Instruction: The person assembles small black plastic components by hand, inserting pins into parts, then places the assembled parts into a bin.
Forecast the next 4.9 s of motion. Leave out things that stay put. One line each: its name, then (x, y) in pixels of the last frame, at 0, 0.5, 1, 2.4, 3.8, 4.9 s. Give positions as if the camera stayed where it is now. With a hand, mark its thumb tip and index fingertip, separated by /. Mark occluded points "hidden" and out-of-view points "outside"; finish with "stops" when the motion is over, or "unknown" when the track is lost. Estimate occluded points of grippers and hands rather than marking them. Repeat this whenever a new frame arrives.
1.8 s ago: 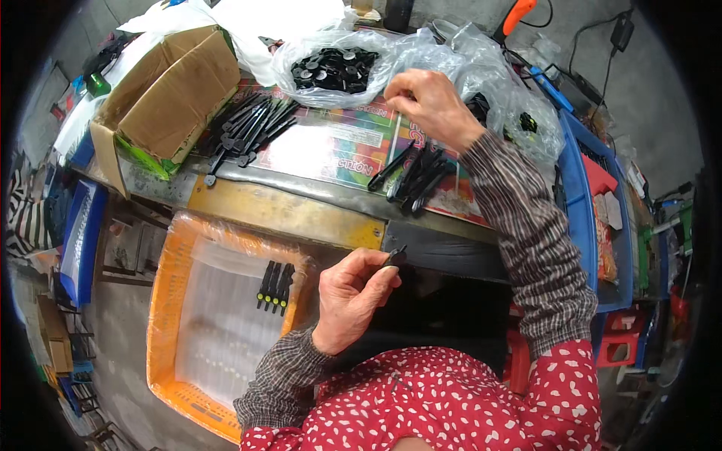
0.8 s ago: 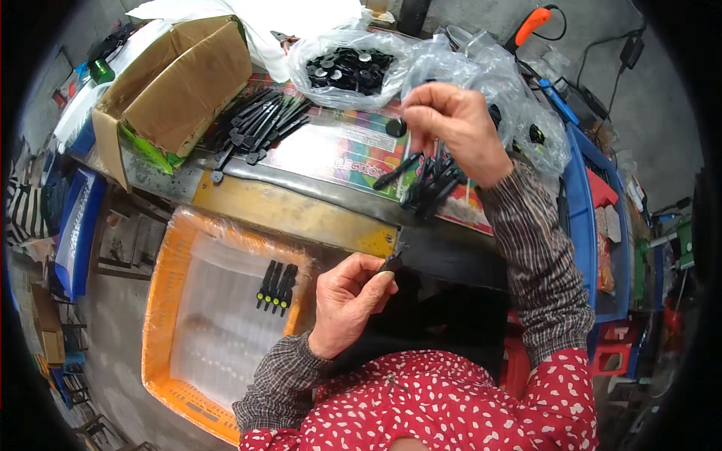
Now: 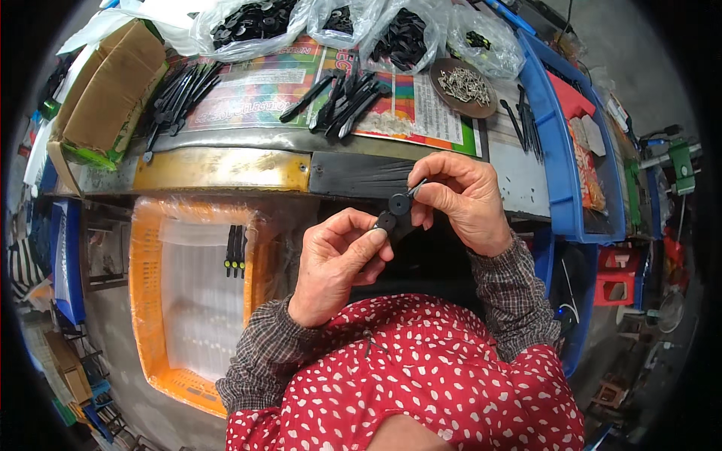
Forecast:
black plastic compass legs: (384, 224) (388, 238) (391, 251) (407, 271) (393, 221) (393, 223)
black round compass head with stem: (400, 203) (413, 228) (417, 237) (415, 262) (400, 213) (396, 213)
right hand: (417, 188)/(411, 182) (428, 210)/(420, 204) (432, 232)/(425, 222) (421, 250)/(416, 250) (468, 123)/(475, 101) (465, 138)/(468, 133)

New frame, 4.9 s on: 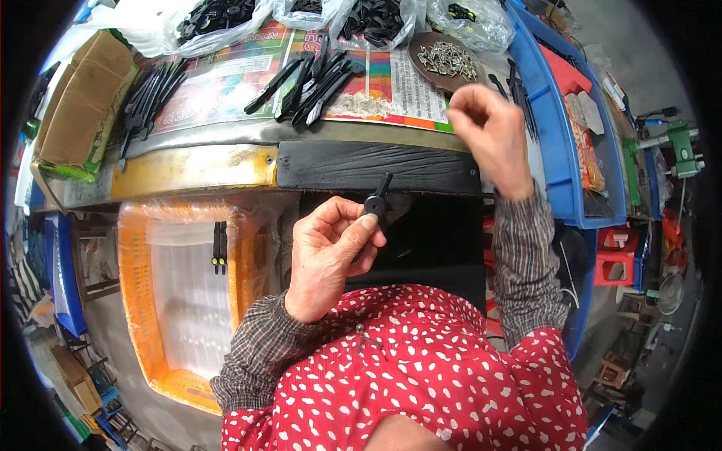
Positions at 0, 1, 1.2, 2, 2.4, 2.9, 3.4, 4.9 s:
black plastic compass legs: (372, 214) (367, 222) (366, 223) (376, 224) (385, 231) (396, 239) (382, 229) (378, 230)
black round compass head with stem: (376, 203) (377, 207) (376, 205) (385, 207) (387, 210) (403, 231) (388, 219) (383, 219)
small silver metal pin: hidden (382, 215) (375, 215) (383, 206) (391, 217) (403, 232) (387, 221) (382, 223)
left hand: (369, 219)/(369, 222) (374, 228)/(368, 220) (372, 230)/(364, 218) (382, 231)/(382, 226) unknown
right hand: (451, 116)/(454, 110) (388, 225)/(399, 215) (385, 221)/(394, 213) (382, 216)/(382, 209) (383, 220)/(387, 216) (404, 203)/(396, 220) (394, 210)/(385, 207) (387, 213)/(384, 213)

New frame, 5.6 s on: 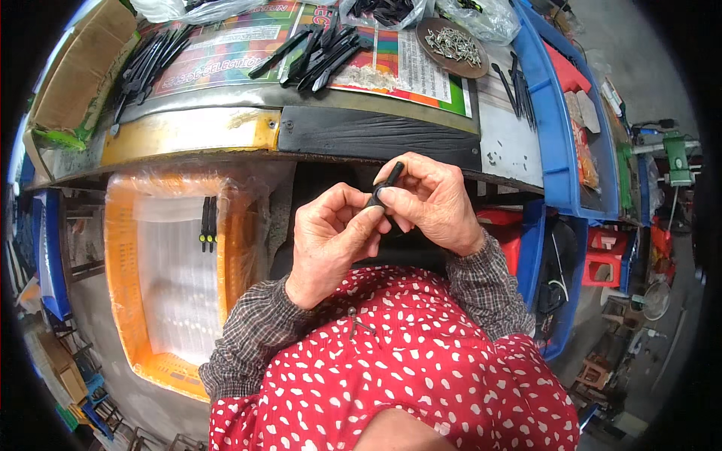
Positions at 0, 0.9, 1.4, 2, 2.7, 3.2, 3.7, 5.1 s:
black plastic compass legs: (373, 202) (370, 208) (371, 196) (372, 171) (380, 172) (371, 165) (378, 176) (384, 205)
black round compass head with stem: (384, 188) (390, 191) (391, 185) (387, 161) (396, 160) (381, 153) (388, 163) (395, 193)
small black and yellow-green cap: hidden hidden hidden hidden hidden hidden (465, 91) (402, 200)
left hand: (377, 210)/(379, 210) (383, 214)/(374, 180) (385, 203)/(385, 183) (380, 179)/(379, 161) (392, 179)/(387, 159) (380, 174)/(382, 163) (386, 182)/(387, 166) (386, 213)/(392, 194)
right hand: (383, 194)/(379, 186) (395, 179)/(393, 178) (452, 111)/(452, 109) (474, 6)/(475, 7) (474, 12)/(480, 15) (486, 3)/outside (469, 84)/(468, 77) (403, 211)/(405, 189)

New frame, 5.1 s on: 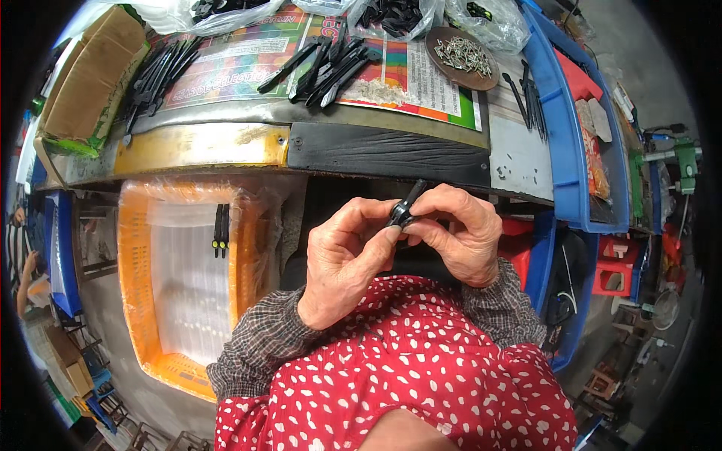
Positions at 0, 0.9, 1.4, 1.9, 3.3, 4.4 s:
right hand: (410, 228)/(412, 208) (412, 223)/(430, 180) (407, 220)/(423, 178) (405, 220)/(416, 183) (400, 234)/(421, 207) (391, 227)/(414, 209)

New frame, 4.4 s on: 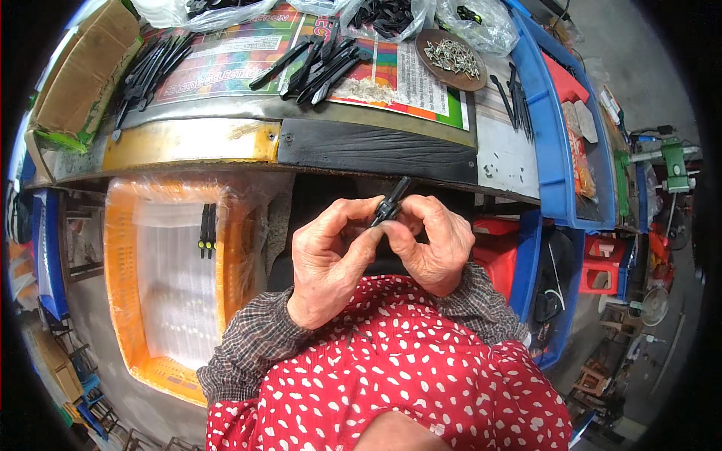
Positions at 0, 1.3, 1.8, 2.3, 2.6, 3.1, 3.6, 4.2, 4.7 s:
black plastic compass legs: (376, 220) (375, 221) (371, 221) (363, 220) (368, 220) (362, 214) stops
black round compass head with stem: (388, 207) (388, 208) (383, 209) (375, 205) (380, 202) (372, 199) stops
left hand: (378, 233)/(383, 206) (378, 233)/(382, 206) (374, 233)/(377, 204) (366, 235)/(370, 206) (372, 232)/(372, 203) (365, 229)/(366, 202) (369, 225)/(367, 198) (367, 230)/(366, 205) (364, 222)/(361, 196)
right hand: (380, 223)/(403, 205) (391, 207)/(416, 151) (386, 207)/(424, 140) (366, 227)/(393, 205) (367, 211)/(392, 209) (361, 219)/(385, 207) (363, 204)/(384, 208) (360, 213)/(382, 210) (363, 203)/(379, 207)

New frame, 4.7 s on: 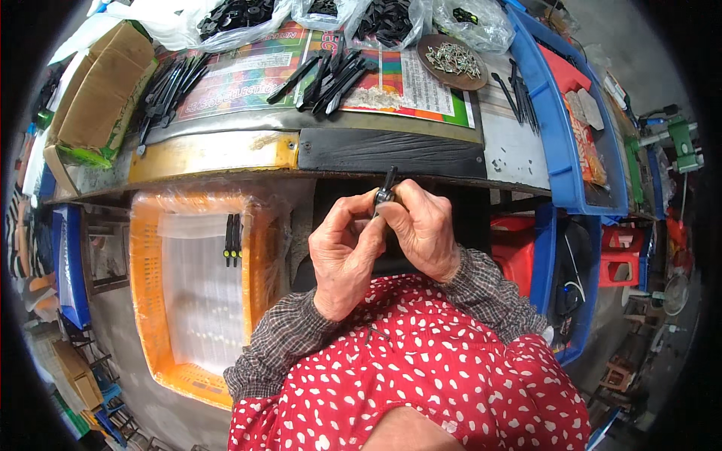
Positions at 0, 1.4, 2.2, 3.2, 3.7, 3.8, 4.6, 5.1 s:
black plastic compass legs: (377, 212) (337, 218) (344, 224) (222, 239) (228, 233) (228, 231) (228, 231) hidden
black round compass head with stem: (385, 195) (327, 175) (330, 184) (249, 242) (232, 255) (233, 254) hidden hidden
small black and yellow-green cap: hidden (328, 179) (331, 188) (250, 239) (232, 251) (232, 252) hidden hidden
left hand: (381, 220)/(377, 196) (330, 200)/(330, 181) (317, 226)/(295, 189) (229, 252)/(219, 241) (229, 242)/(222, 233) (230, 240)/(223, 232) (229, 242)/(222, 231) (210, 198)/(207, 182)
right hand: (378, 203)/(394, 206) (363, 232)/(376, 225) (353, 250)/(359, 255) (336, 251)/(338, 245) (335, 251)/(338, 244) (335, 252)/(338, 244) (561, 396)/(545, 392) (578, 450)/(584, 438)

